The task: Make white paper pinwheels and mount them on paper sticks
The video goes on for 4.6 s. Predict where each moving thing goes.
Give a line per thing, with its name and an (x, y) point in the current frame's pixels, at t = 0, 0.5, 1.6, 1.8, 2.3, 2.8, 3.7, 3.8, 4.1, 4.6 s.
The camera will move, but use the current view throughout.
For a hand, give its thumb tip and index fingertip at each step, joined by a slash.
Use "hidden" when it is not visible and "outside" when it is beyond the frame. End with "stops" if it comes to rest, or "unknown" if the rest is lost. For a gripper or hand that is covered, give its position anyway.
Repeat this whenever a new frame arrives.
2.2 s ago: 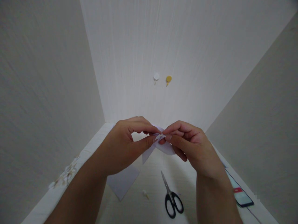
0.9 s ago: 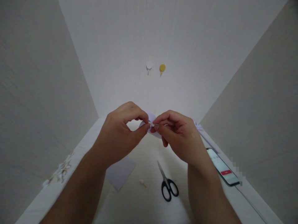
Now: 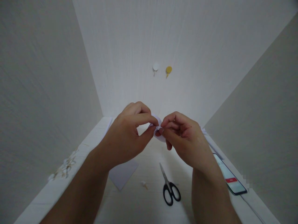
white paper pinwheel: (158, 129) (157, 125) (166, 112) (166, 115) (165, 119) (164, 119) (171, 117) stops
left hand: (154, 126)/(160, 127) (154, 124)/(156, 124) (168, 130)/(177, 118) (170, 128)/(178, 117) (166, 128)/(173, 122) (164, 123)/(166, 112) (168, 122)/(172, 119) (169, 121)/(173, 120) (174, 120)/(177, 123) (171, 126)/(175, 123)
right hand: (160, 129)/(162, 128) (159, 128)/(162, 126) (173, 116)/(176, 113) (173, 118)/(174, 115) (172, 122)/(167, 122) (172, 124)/(166, 124) (179, 121)/(170, 124) (179, 121)/(171, 124) (180, 122)/(179, 123) (180, 123)/(180, 125)

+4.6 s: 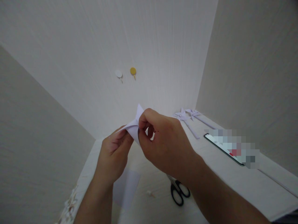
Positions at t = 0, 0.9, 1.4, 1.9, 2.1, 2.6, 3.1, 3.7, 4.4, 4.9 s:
white paper pinwheel: (135, 125) (126, 135) (126, 140) (126, 135) (122, 125) (127, 127) (117, 126) (114, 130) (116, 136) (123, 143)
left hand: (138, 133)/(142, 129) (121, 138)/(128, 134) (124, 140)/(131, 136) (121, 135)/(127, 132) (116, 129)/(119, 129) (122, 133)/(127, 133) (114, 132)/(116, 131) (119, 136)/(117, 130) (123, 141)/(119, 134) (127, 145)/(126, 136)
right hand: (143, 128)/(141, 131) (135, 129)/(141, 126) (125, 145)/(131, 135) (126, 130)/(134, 124) (133, 120)/(135, 119) (131, 128)/(130, 133) (141, 109)/(145, 108) (111, 138)/(117, 131) (116, 136)/(119, 134) (117, 143)/(123, 136)

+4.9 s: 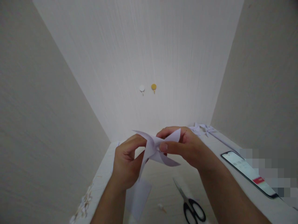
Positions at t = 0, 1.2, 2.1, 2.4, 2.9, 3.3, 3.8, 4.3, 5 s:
white paper pinwheel: (156, 149) (150, 140) (153, 143) (153, 144) (153, 146) (153, 146) (150, 142) (151, 144) (141, 153)
left hand: (156, 151)/(157, 143) (148, 144)/(149, 140) (155, 148)/(152, 144) (156, 151)/(153, 143) (157, 152)/(158, 143) (157, 153)/(158, 146) (152, 145)/(152, 141) (150, 145)/(152, 143) (137, 157)/(139, 158)
right hand: (156, 148)/(156, 143) (159, 133)/(157, 125) (156, 137)/(159, 145) (156, 135)/(163, 144) (153, 144)/(157, 144) (152, 147)/(157, 145) (155, 148)/(153, 145) (156, 145)/(154, 145) (154, 146)/(153, 140)

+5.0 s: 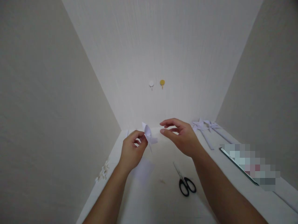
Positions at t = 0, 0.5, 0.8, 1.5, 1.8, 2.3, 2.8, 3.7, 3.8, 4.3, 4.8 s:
white paper pinwheel: (149, 136) (152, 170) (145, 170) (144, 166) (146, 165) (146, 169) (147, 166) (151, 161) (155, 157) (159, 151) (161, 149)
white paper stick: hidden (131, 144) (131, 144) (131, 144) (131, 144) (131, 144) (131, 144) (131, 144) (131, 144) (131, 144) (142, 133)
left hand: (146, 138)/(148, 140) (146, 169)/(145, 173) (139, 173)/(139, 175) (137, 168)/(137, 170) (140, 168)/(140, 170) (140, 172)/(141, 174) (138, 170)/(140, 170) (117, 171)/(119, 167) (128, 168)/(129, 164) (135, 143)/(131, 140) (141, 135)/(139, 132)
right hand: (160, 130)/(159, 126) (152, 171)/(150, 166) (141, 171)/(143, 173) (141, 171)/(141, 169) (143, 170)/(143, 169) (144, 173)/(143, 174) (146, 170)/(145, 168) (150, 164)/(148, 162) (153, 160)/(152, 158) (158, 154)/(157, 153) (160, 153)/(158, 152)

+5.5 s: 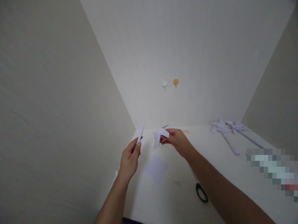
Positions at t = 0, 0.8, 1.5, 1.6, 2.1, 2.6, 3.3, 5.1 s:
white paper pinwheel: (160, 135) (166, 133) (164, 132) (162, 131) (157, 129) (146, 124) (187, 121) (237, 123)
white paper stick: (140, 138) (170, 133) (169, 137) (170, 141) (170, 154) (164, 158) (203, 148) (254, 137)
left hand: (140, 142)/(141, 138) (154, 145)/(154, 143) (158, 145)/(158, 141) (160, 145)/(161, 142) (161, 144)/(163, 144) (154, 138)/(158, 140) (184, 147)/(182, 146) (129, 172)/(125, 168)
right hand: (158, 136)/(157, 136) (169, 132)/(166, 131) (170, 131)/(164, 132) (169, 131)/(164, 131) (177, 129)/(176, 126) (164, 144)/(168, 152) (206, 159)/(206, 164) (255, 143)/(260, 140)

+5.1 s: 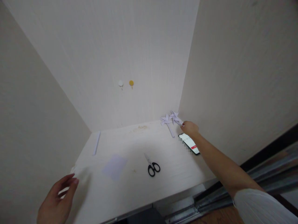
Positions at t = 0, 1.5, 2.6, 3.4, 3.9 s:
square sheet of white paper: (115, 167) (97, 175) hidden (111, 125) (113, 123)
left hand: (78, 179)/(74, 177) (99, 172)/(99, 168) (34, 176)/(60, 170) (115, 124)/(120, 125) (113, 123)/(117, 127)
right hand: (181, 127)/(183, 125) (117, 178)/(108, 174) (56, 170)/(53, 174) (118, 122)/(117, 125) (121, 119)/(123, 113)

